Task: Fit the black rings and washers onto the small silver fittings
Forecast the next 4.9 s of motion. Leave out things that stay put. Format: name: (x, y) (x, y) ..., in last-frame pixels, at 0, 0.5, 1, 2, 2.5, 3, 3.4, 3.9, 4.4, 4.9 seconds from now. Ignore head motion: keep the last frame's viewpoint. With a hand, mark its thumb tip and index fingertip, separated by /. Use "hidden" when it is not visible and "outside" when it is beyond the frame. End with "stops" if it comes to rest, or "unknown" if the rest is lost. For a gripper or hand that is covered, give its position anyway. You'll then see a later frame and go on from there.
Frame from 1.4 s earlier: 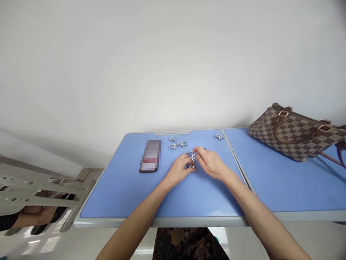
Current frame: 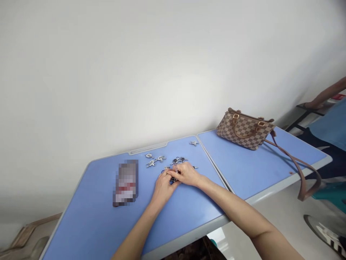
right hand: (170, 172)/(177, 176) (176, 168)/(179, 169) (177, 169)/(180, 168) (176, 170)/(179, 171) (176, 171)/(179, 171) (176, 172)/(178, 174) (179, 171)/(176, 171) (174, 172)/(181, 173) (176, 172)/(177, 169) (178, 170)/(173, 165)

